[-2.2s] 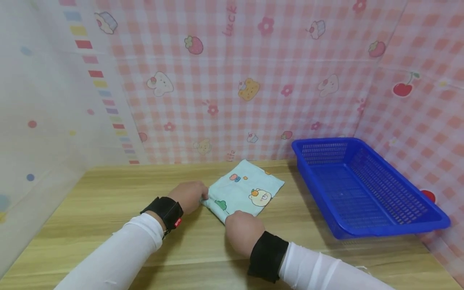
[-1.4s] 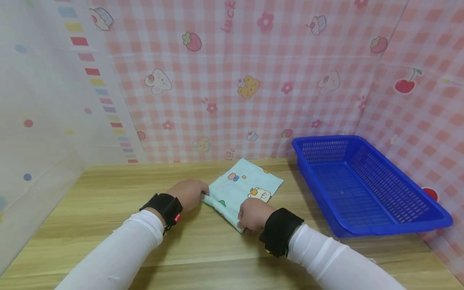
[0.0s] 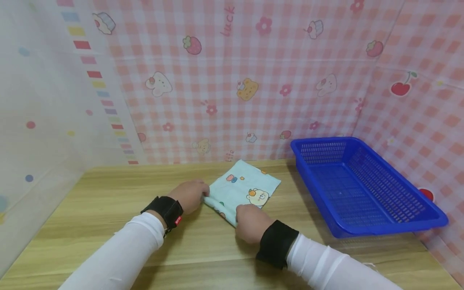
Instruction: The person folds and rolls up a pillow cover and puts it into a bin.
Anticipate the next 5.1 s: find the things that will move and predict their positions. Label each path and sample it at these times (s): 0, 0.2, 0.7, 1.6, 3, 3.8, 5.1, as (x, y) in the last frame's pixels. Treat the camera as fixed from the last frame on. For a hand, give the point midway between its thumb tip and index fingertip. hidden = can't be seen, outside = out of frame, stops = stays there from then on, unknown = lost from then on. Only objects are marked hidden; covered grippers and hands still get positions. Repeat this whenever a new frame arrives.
light blue cartoon-print pillow cover: (241, 191) (240, 192) (239, 193) (238, 191) (228, 192) stops
left hand: (204, 195) (206, 195) (207, 194) (205, 200) (205, 204) (205, 210) (206, 211)
right hand: (239, 221) (240, 221) (243, 220) (240, 219) (244, 213) (244, 210) (244, 216)

